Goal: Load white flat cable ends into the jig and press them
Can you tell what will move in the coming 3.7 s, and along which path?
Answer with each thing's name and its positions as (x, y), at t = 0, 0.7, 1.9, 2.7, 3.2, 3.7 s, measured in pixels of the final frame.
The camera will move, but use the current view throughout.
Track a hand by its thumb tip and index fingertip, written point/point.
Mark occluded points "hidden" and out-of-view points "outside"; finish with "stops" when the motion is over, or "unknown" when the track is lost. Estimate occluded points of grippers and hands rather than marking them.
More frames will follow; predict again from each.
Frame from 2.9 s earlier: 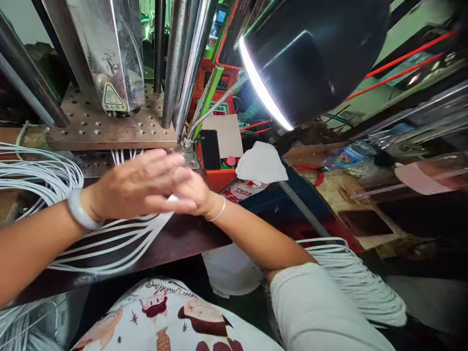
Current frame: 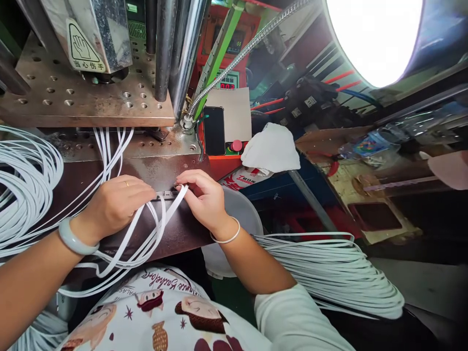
slotted metal jig bar: (164, 195) (155, 196) (155, 196) (144, 200) stops
small bunch of white flat cables: (143, 239) (144, 244) (145, 248) (147, 249) (152, 248) (151, 248)
left hand: (147, 201)/(157, 201) (136, 193)/(145, 191) (135, 192)/(145, 195) (111, 178)/(121, 178) unknown
right hand: (179, 186)/(171, 186) (176, 194)/(169, 201) (177, 195)/(176, 195) (178, 198)/(171, 206) (172, 200)/(169, 196) (172, 199)/(168, 196)

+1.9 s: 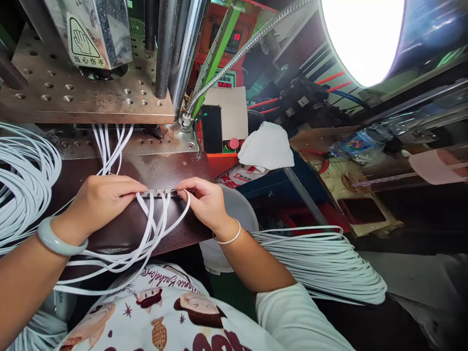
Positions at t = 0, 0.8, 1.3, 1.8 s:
slotted metal jig bar: (156, 193) (144, 197) stops
left hand: (136, 189)/(146, 192) (112, 175)/(121, 175) unknown
right hand: (177, 191)/(176, 192) (178, 195)/(171, 203) (172, 196)/(169, 193) (172, 196)/(168, 193)

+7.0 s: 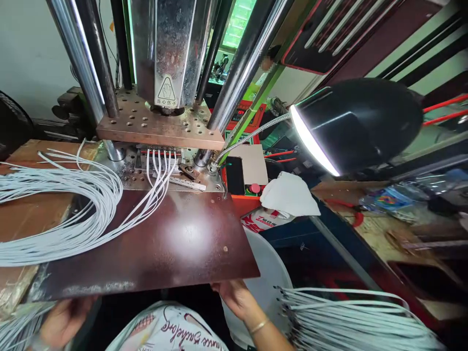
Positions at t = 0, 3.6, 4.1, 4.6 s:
large straight bundle of white cables: hidden (118, 247) (133, 236) (146, 229)
left hand: (94, 290)/(103, 252) outside (116, 261)/(125, 222) (182, 246)/(172, 210)
right hand: (224, 271)/(217, 284) (207, 234)/(202, 234) (228, 201)/(223, 196) (218, 192)/(215, 189)

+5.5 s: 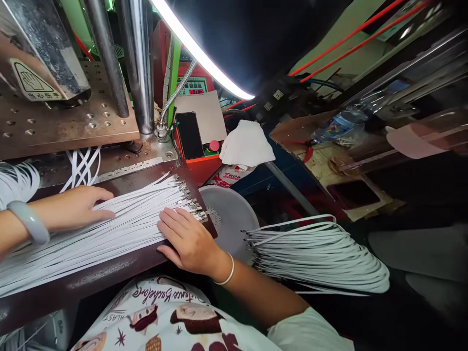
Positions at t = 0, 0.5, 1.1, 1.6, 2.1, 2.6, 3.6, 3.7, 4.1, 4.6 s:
slotted metal jig bar: (128, 170) (128, 170) (128, 170) (128, 170) (128, 170) (128, 170) (125, 201) (125, 205) (119, 206) (132, 205)
large straight bundle of white cables: (106, 234) (105, 233) (83, 248) stops
small bunch of white flat cables: (124, 199) (123, 192) (124, 186) (116, 192) (94, 216) (66, 198) (117, 227) (110, 225) (106, 236) (122, 238)
left hand: (119, 214)/(110, 215) (146, 197)/(131, 201) (142, 193)/(126, 196) (142, 195)/(127, 197) (108, 192)/(124, 190) (103, 167)/(108, 168) (95, 204)/(116, 200) (94, 204)/(116, 200) (94, 202)/(115, 202) (109, 210)/(124, 213)
right hand: (158, 248)/(157, 225) (159, 247)/(155, 226) (171, 209)/(156, 197) (150, 179)/(140, 167) (122, 181)/(111, 173) (126, 196)/(120, 182) (134, 203)/(128, 207) (135, 202)/(129, 208) (135, 206)/(123, 211) (147, 201)/(133, 206)

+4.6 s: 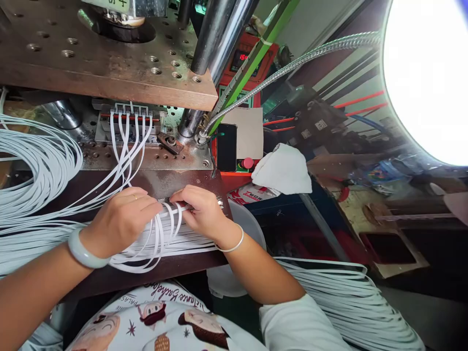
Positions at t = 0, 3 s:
slotted metal jig bar: (165, 205) (132, 209)
small bunch of white flat cables: (157, 239) (123, 282)
left hand: (152, 208)/(160, 213) (42, 179)/(45, 159)
right hand: (183, 205)/(170, 208) (137, 208)/(143, 216)

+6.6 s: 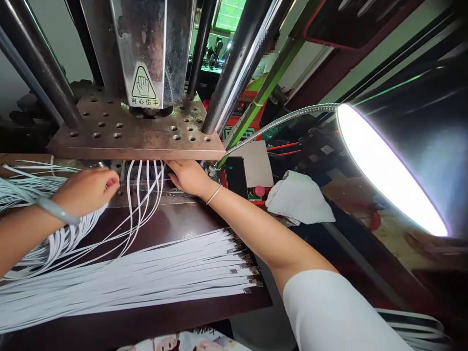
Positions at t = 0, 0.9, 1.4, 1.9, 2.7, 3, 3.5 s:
slotted metal jig bar: (179, 198) (179, 198) (179, 198) (179, 198) (183, 192) (185, 196) (199, 204)
small bunch of white flat cables: hidden hidden hidden hidden hidden (168, 234) (183, 235)
left hand: (123, 184)/(120, 188) (120, 195)/(128, 175) (65, 311)/(77, 276) unknown
right hand: (170, 174)/(164, 162) (183, 177)/(177, 168) (228, 302)/(219, 295) (226, 299)/(217, 287) (204, 198)/(203, 190) (206, 201)/(203, 195) (263, 228)/(269, 219)

